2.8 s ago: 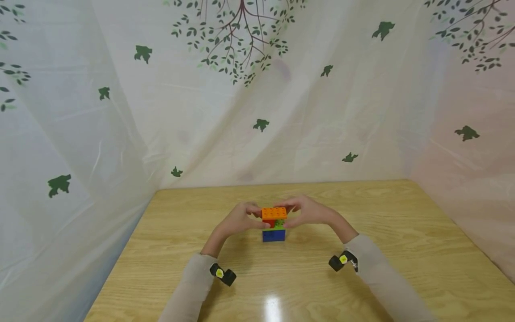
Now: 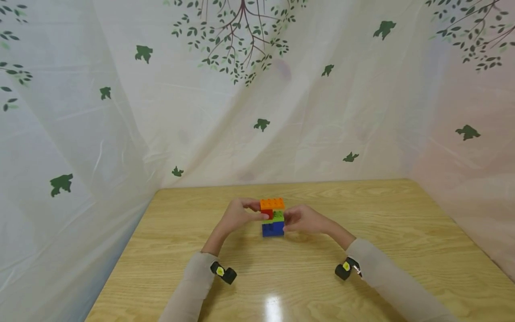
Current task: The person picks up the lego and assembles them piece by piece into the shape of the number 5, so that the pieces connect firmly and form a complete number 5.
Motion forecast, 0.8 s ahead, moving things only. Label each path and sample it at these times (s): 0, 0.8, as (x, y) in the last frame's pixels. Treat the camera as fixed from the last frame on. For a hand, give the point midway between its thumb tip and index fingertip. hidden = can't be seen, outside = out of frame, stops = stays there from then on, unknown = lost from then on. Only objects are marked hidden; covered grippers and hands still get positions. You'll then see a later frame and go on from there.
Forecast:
left hand: (268, 212) (264, 202)

